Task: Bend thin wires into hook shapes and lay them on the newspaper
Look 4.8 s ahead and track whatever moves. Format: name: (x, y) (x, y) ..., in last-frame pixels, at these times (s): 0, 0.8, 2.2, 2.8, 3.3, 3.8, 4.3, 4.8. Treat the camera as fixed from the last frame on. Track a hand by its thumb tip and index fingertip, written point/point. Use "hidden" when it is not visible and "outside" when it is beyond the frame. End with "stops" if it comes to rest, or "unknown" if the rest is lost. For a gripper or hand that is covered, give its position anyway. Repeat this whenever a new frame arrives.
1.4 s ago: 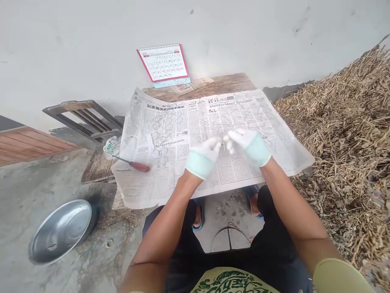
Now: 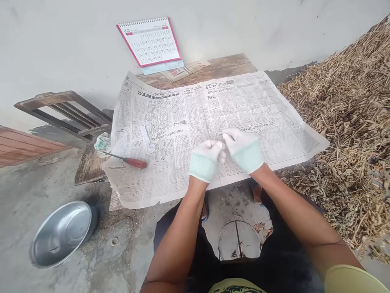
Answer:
thin metal wire: (223, 142) (222, 135) (236, 156) (235, 155) (235, 152) (237, 155) (233, 154) (234, 153)
left hand: (221, 142)/(222, 149) (220, 142)/(219, 144) (239, 163)/(233, 165) (237, 164)/(231, 166) (236, 160)/(229, 162) (237, 162)/(231, 168) (237, 160)/(228, 163) (238, 159)/(232, 162)
right hand: (226, 134)/(221, 140) (223, 125)/(220, 128) (233, 148)/(230, 150) (230, 138)/(228, 145) (236, 151)/(228, 146) (236, 158)/(227, 153) (231, 156)/(230, 155) (235, 153)/(240, 158)

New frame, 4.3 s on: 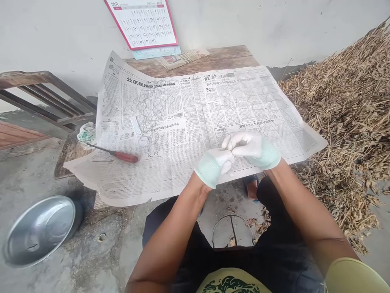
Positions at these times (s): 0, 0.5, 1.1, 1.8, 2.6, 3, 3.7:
thin metal wire: (232, 151) (233, 151) (237, 149) (231, 142) (225, 134) (223, 129) (223, 130)
left hand: (236, 158)/(226, 161) (237, 156)/(231, 160) (239, 160)/(235, 160) (231, 138)/(230, 144) (230, 133)/(227, 136) (225, 126)/(222, 131) (212, 137)/(213, 134)
right hand: (230, 154)/(230, 152) (234, 151)/(239, 156) (234, 140)/(237, 149) (239, 139)/(236, 146) (229, 139)/(221, 139) (231, 137)/(221, 128) (237, 135)/(225, 128)

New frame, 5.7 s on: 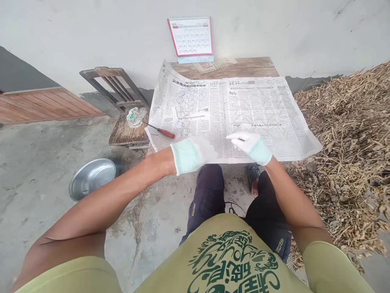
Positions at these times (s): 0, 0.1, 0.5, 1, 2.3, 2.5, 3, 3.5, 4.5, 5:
thin metal wire: (223, 139) (225, 139) (226, 135) (226, 147) (218, 148) (218, 147) (214, 154) (215, 158) (217, 162) (215, 166)
right hand: (232, 140)/(224, 139) (234, 139)/(226, 137) (239, 136)/(232, 132) (231, 145)/(222, 140) (230, 149)/(223, 143) (231, 145)/(224, 141) (223, 150)/(217, 152) (218, 159)/(215, 161) (221, 163)/(217, 162) (218, 166)/(215, 167)

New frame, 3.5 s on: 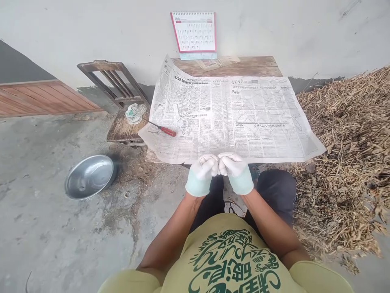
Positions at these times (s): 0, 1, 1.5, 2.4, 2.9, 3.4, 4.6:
thin metal wire: (218, 157) (221, 161) (218, 166) (213, 167) (217, 171) (215, 170) (215, 167)
left hand: (217, 158)/(216, 166) (216, 168)/(215, 155) (214, 169)/(218, 166) (209, 169)/(214, 172) (212, 173)/(216, 174) (210, 173)/(217, 177) (210, 170)/(216, 177)
right hand: (221, 159)/(218, 160) (225, 163)/(220, 162) (221, 166)/(218, 167) (219, 166)/(213, 169) (220, 168)/(218, 177) (218, 168)/(216, 172) (220, 165)/(217, 170)

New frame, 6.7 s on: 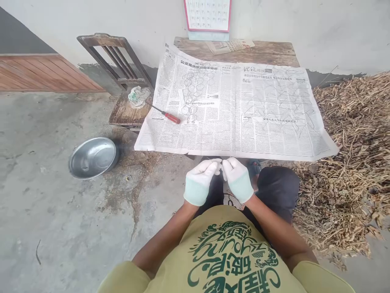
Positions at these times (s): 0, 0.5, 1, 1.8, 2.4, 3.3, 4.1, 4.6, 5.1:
thin metal wire: (221, 164) (216, 169) (221, 173) (225, 177) (224, 184) (223, 174) (225, 170) (236, 181) (234, 185)
left hand: (216, 163)/(220, 162) (214, 161)/(216, 167) (214, 159)/(213, 171) (220, 167)/(224, 165) (212, 167)/(219, 162) (209, 167)/(213, 159) (213, 163)/(212, 155) (221, 171)/(227, 166) (220, 170)/(225, 171)
right hand: (225, 160)/(227, 173) (220, 167)/(221, 177) (229, 159)/(225, 165) (226, 158)/(225, 164) (227, 162)/(224, 166) (235, 168)/(226, 163) (237, 166)/(229, 161) (235, 165)/(227, 166) (232, 166)/(226, 167)

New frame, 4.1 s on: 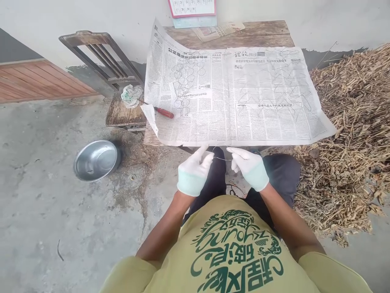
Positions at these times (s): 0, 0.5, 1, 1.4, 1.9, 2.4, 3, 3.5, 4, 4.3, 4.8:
thin metal wire: (222, 160) (233, 170) (231, 173) (222, 166) (221, 165) (224, 166) (223, 163) (221, 165) (223, 165) stops
left hand: (209, 154)/(208, 146) (218, 161)/(224, 156) (217, 160)/(222, 161) (211, 156)/(215, 154) (214, 156)/(214, 148) (217, 160)/(220, 155) (218, 154)/(218, 151) (221, 154)/(222, 154) (214, 160)/(218, 150) (216, 158)/(218, 151) (212, 151)/(217, 154)
right hand: (233, 155)/(225, 150) (231, 154)/(223, 155) (228, 154)/(222, 156) (229, 159)/(221, 151) (228, 155)/(220, 154) (234, 154)/(226, 155) (230, 159)/(223, 155) (229, 164)/(220, 162) (235, 159)/(225, 154) (236, 159)/(227, 155) (236, 155)/(227, 152)

